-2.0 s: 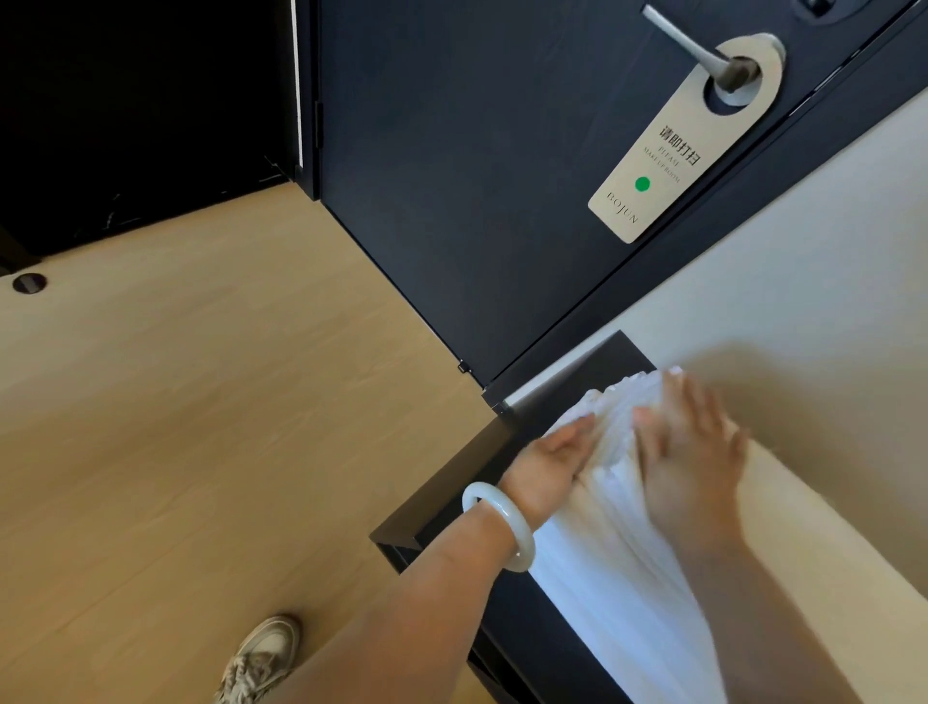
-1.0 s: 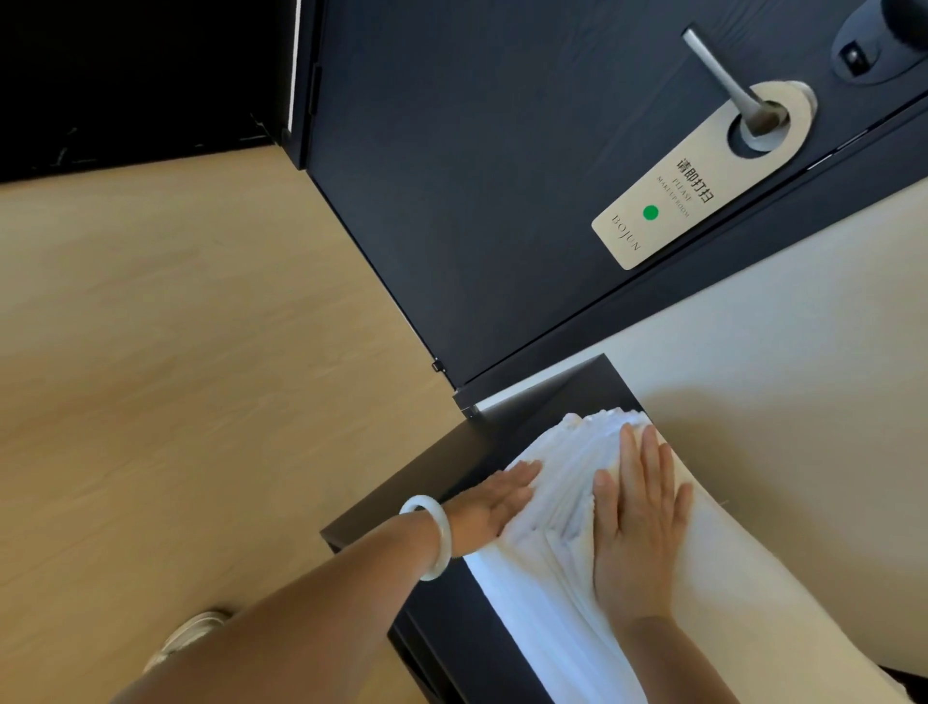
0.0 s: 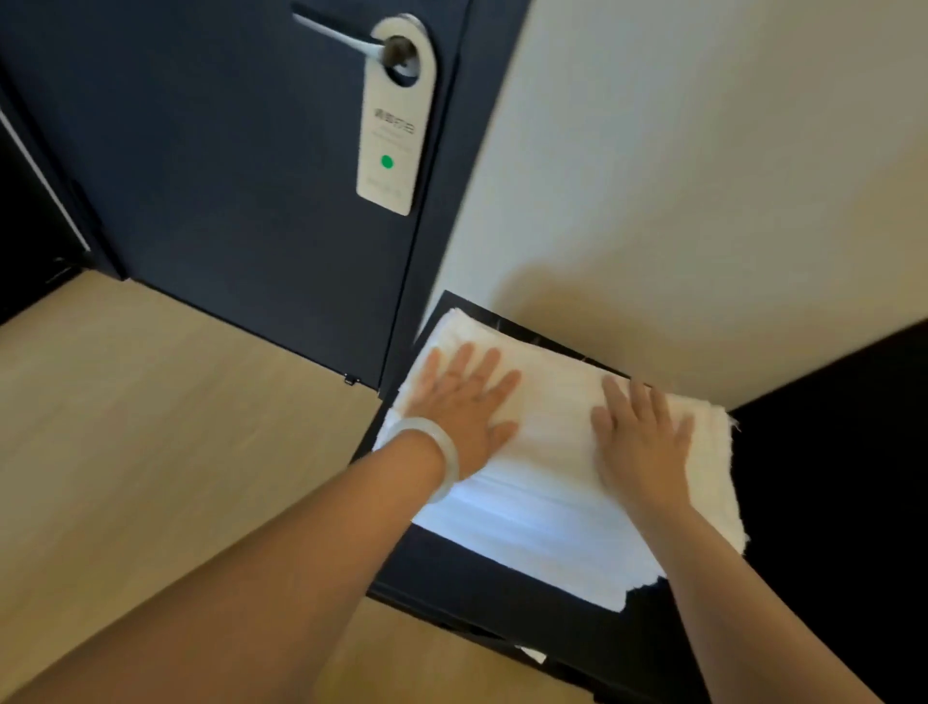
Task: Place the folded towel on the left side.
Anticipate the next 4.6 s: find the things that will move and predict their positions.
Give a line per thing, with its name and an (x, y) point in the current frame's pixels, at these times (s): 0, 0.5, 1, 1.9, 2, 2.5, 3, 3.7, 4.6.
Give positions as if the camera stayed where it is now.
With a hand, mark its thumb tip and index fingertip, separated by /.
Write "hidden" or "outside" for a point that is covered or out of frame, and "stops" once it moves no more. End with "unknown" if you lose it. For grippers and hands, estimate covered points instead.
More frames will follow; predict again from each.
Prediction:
left hand: (518, 417)/(518, 364) (518, 451)/(524, 431) (559, 476)/(557, 479) (587, 501)/(580, 501) (582, 504)/(575, 504) (547, 522)/(546, 501) (522, 557)/(516, 525) (454, 543)/(451, 525) (510, 576)/(512, 533)
right hand: (608, 404)/(623, 373) (709, 550)/(751, 523) (730, 539)/(736, 539) (713, 498)/(711, 507) (701, 507)/(699, 514) (693, 525)/(698, 518) (695, 524)/(698, 539) (699, 597)/(671, 594) (626, 575)/(627, 563)

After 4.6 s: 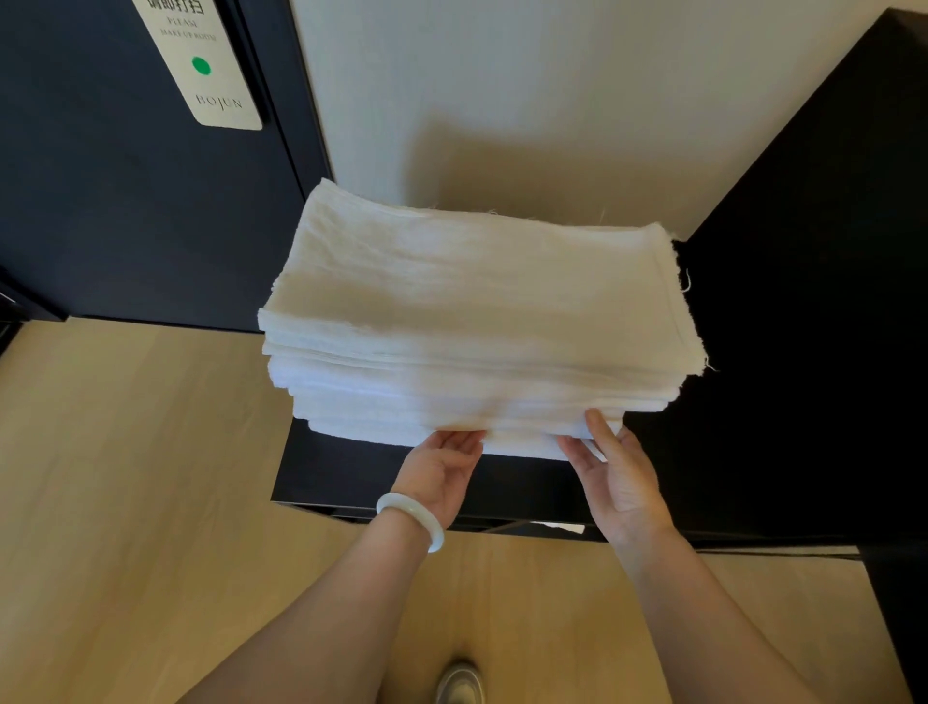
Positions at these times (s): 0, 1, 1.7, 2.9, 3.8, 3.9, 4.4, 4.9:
left hand: (476, 459)/(472, 419) (467, 437)/(471, 426) (418, 436)/(419, 436) (469, 435)/(472, 435) (443, 435)/(448, 438) (428, 467)/(430, 455) (369, 462)/(406, 430) (378, 426)/(405, 419)
right hand: (587, 417)/(598, 409) (588, 422)/(609, 443) (586, 418)/(598, 417) (520, 448)/(518, 452) (551, 425)/(542, 432) (533, 459)/(530, 453) (571, 485)/(534, 447) (561, 432)/(524, 414)

